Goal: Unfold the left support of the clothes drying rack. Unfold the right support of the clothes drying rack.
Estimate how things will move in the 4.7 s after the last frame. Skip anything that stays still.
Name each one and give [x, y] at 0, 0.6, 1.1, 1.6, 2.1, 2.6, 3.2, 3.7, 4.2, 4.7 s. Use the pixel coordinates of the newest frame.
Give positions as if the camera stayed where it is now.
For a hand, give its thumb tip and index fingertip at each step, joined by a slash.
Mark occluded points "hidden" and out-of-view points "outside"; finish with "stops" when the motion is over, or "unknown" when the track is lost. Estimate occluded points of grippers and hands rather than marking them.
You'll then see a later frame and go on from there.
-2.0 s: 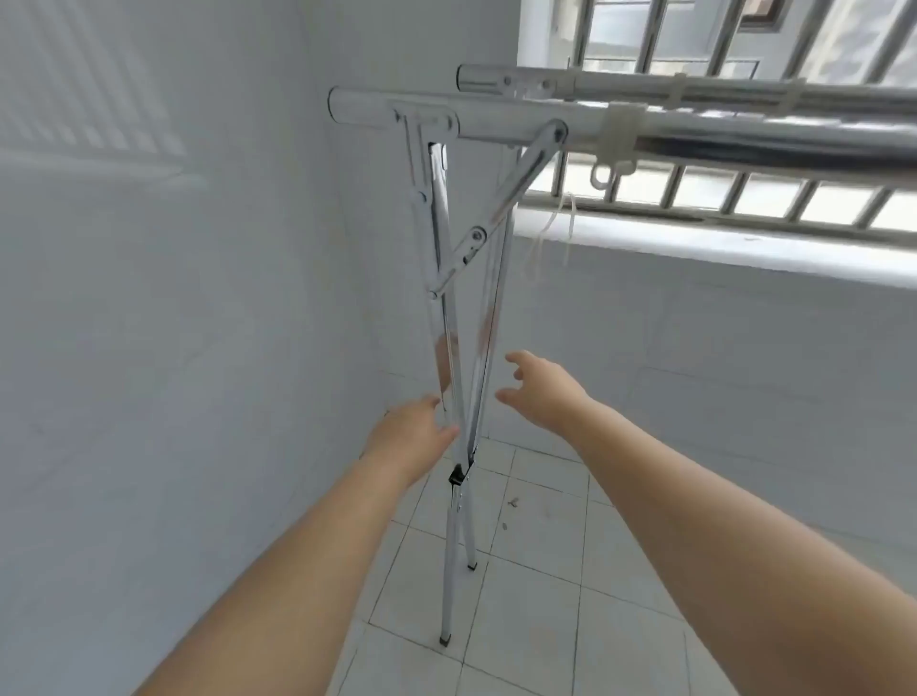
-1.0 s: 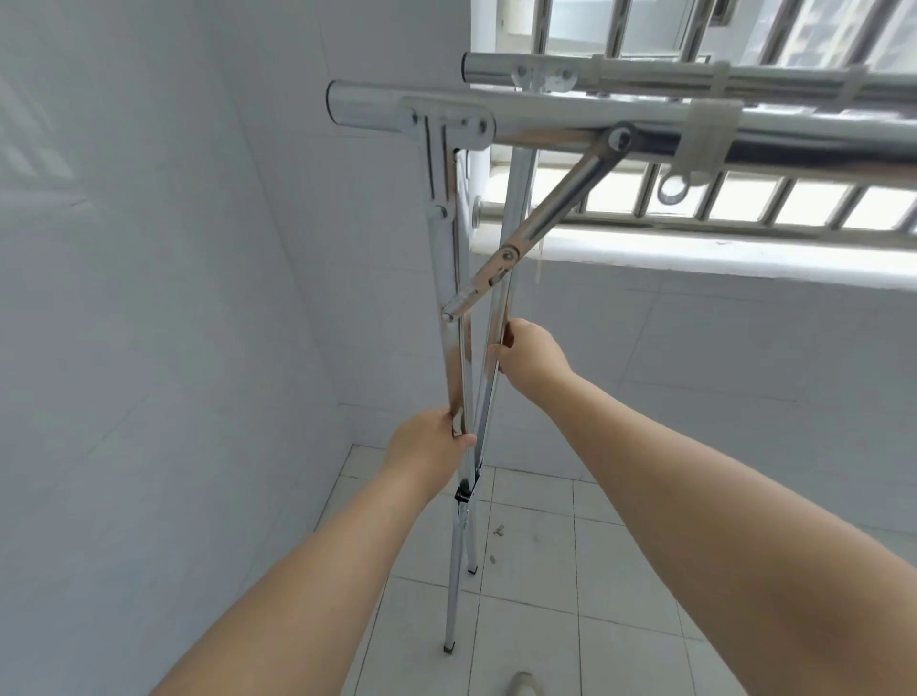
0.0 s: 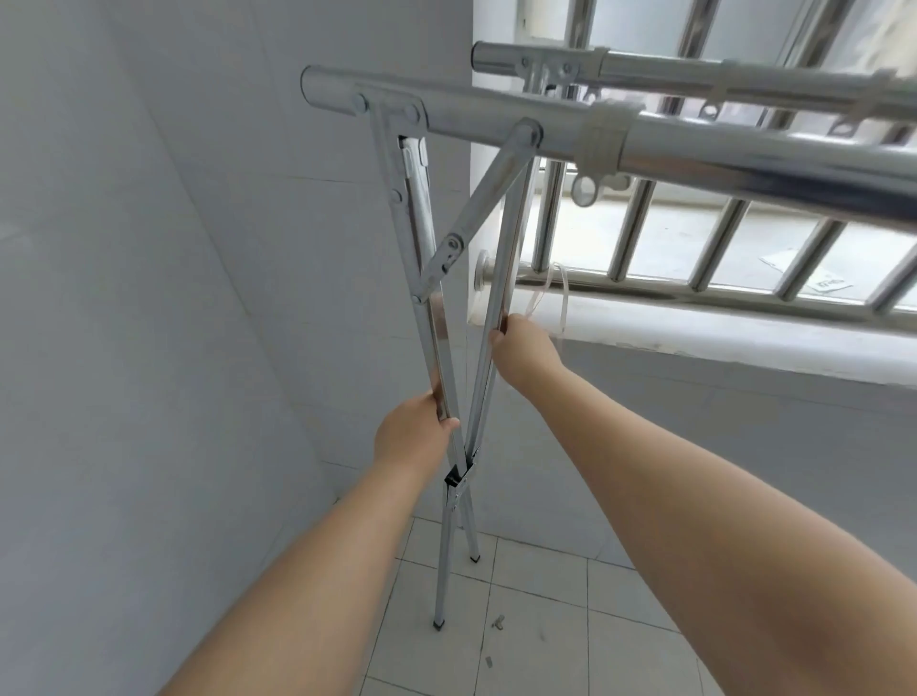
silver metal folding clothes drying rack: [458, 247] [444, 225] hidden hidden hidden hidden hidden hidden hidden hidden
left hand: [451, 414]/[443, 413] [435, 393]/[425, 398] [490, 451]/[475, 441] [755, 582]/[731, 543] outside unknown
right hand: [500, 333]/[497, 341] [489, 331]/[483, 297] [568, 395]/[568, 359] outside unknown

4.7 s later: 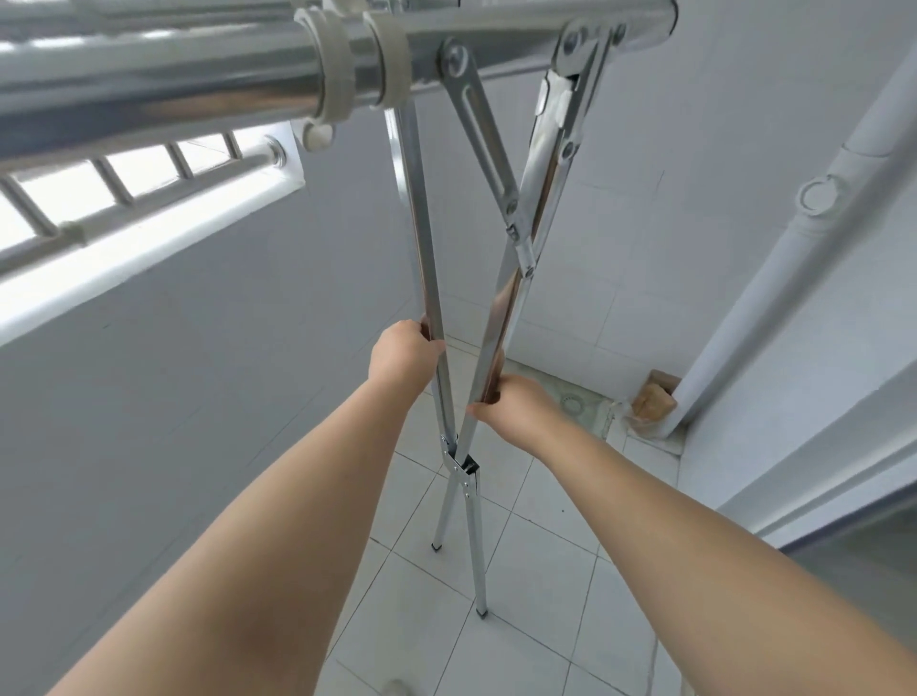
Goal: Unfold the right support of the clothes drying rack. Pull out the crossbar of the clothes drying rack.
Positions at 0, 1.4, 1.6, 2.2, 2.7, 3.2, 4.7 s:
silver metal folding clothes drying rack: [480, 230] [296, 96] [295, 95] [289, 98] [246, 68] stops
left hand: [435, 344]/[430, 353] [296, 204]/[299, 213] [293, 191]/[296, 201] [289, 191]/[290, 199] [260, 209]/[255, 213] [211, 240]/[210, 245] outside
right hand: [471, 403]/[480, 409] [327, 235]/[331, 232] [324, 223]/[327, 222] [324, 221]/[327, 218] [321, 221]/[334, 208] [271, 252]/[282, 226] outside

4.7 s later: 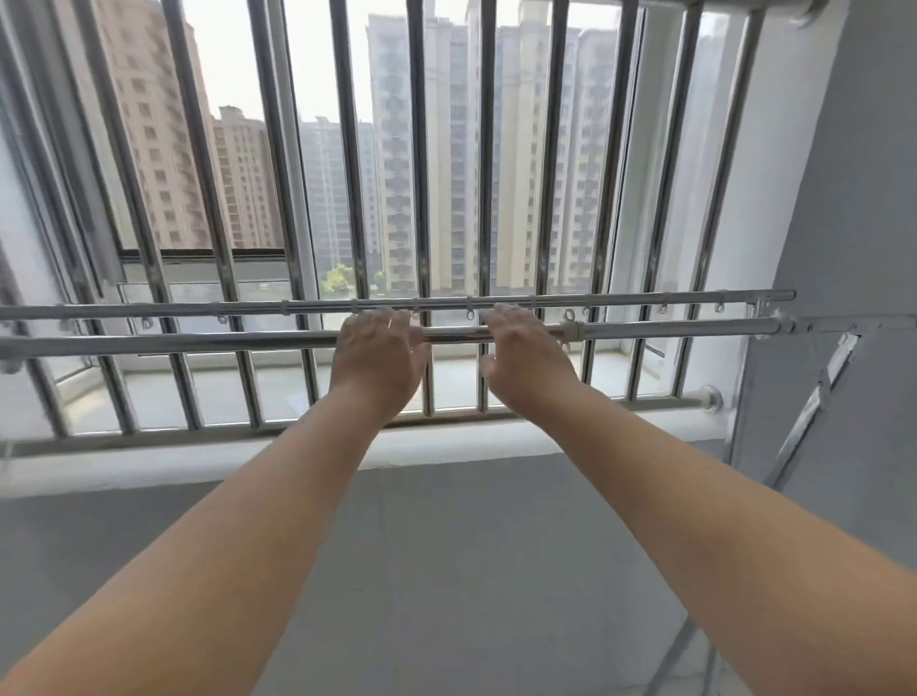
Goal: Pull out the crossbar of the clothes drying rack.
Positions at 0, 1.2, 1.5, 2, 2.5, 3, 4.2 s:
silver metal folding clothes drying rack: [458, 333] [440, 348] [446, 360] [500, 369] [508, 380] [505, 395] [499, 448]
left hand: [425, 339]/[405, 320] [410, 360]/[391, 341] [410, 369]/[396, 350] [463, 382]/[441, 363] [461, 367]/[434, 393] [457, 380]/[430, 401] [419, 423]/[403, 468]
right hand: [486, 351]/[484, 305] [480, 350]/[477, 352] [503, 363]/[490, 360] [553, 372]/[547, 375] [550, 380]/[559, 392] [560, 394]/[569, 401] [582, 447]/[582, 460]

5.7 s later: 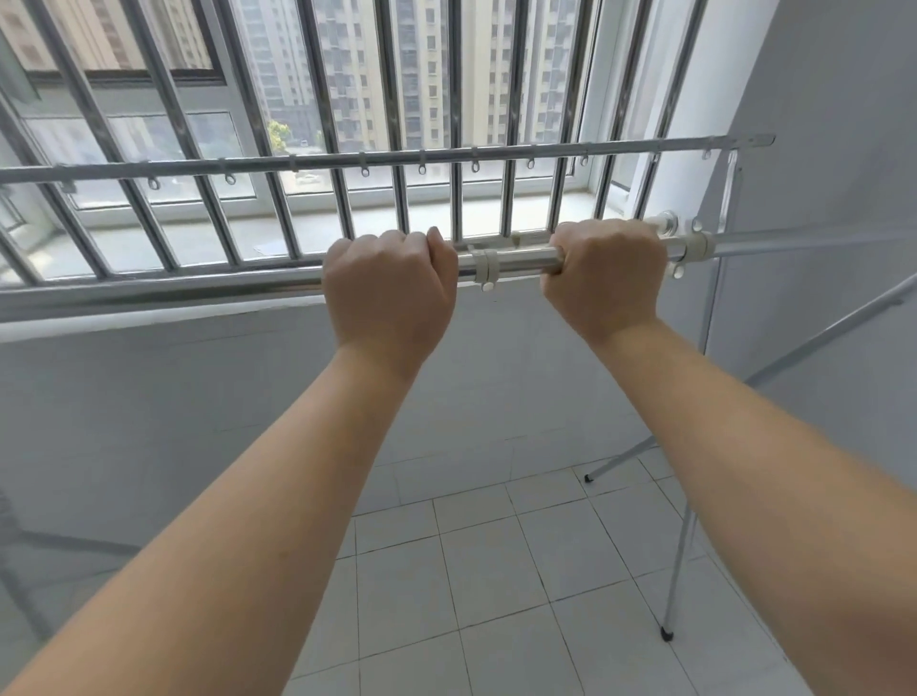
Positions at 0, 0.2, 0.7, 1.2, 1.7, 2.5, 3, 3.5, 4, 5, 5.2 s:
silver metal folding clothes drying rack: [502, 263] [496, 269] [523, 259] [648, 246] [679, 252] [664, 226] [592, 240] [351, 253] [102, 282] [144, 281] [390, 255]
left hand: [417, 234]/[407, 283] [419, 241]/[408, 290] [463, 226]/[458, 214] [680, 217]/[626, 241] [657, 220]/[612, 262] [635, 189]/[597, 234] [594, 210]/[585, 194] [232, 223]/[222, 216] [15, 295]/[4, 273] [59, 296]/[13, 297] [51, 270]/[6, 270]
right hand: [582, 270]/[572, 272] [577, 276]/[566, 280] [575, 271]/[573, 229] [714, 274]/[742, 206] [763, 233]/[758, 255] [729, 214]/[728, 226] [759, 235]/[748, 207] [362, 233]/[352, 184] [155, 283]/[230, 257] [168, 293]/[236, 273] [183, 284]/[204, 238]

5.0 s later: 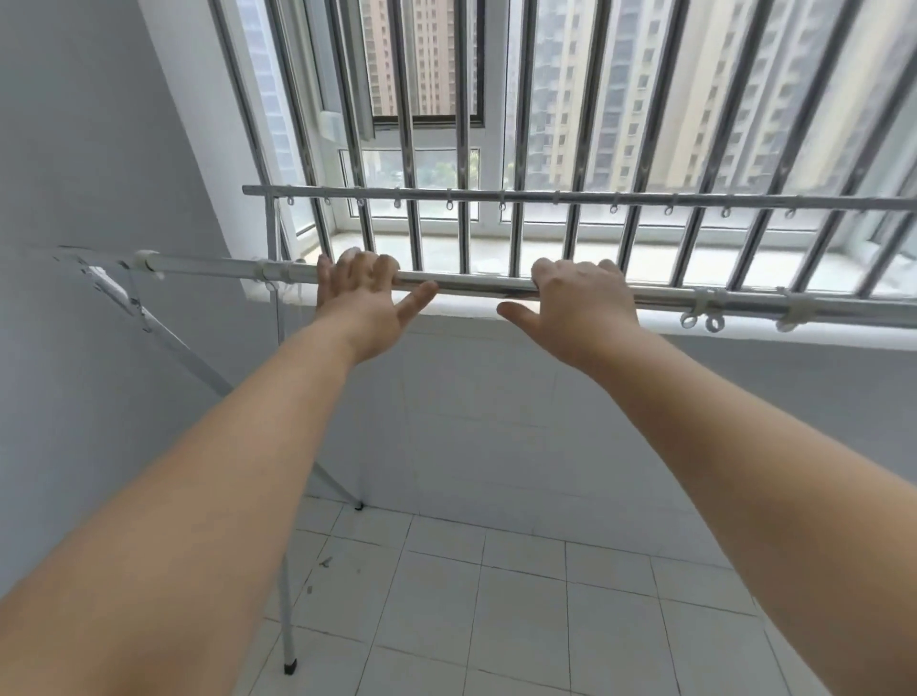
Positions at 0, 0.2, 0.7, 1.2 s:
silver metal folding clothes drying rack: [480, 284] [695, 297] stops
left hand: [429, 286]/[391, 281] [433, 267]/[392, 262] [653, 284]/[613, 253] [669, 317]/[612, 273]
right hand: [501, 297]/[545, 289] [520, 292]/[534, 258] [815, 300]/[810, 265] [836, 354]/[825, 296]

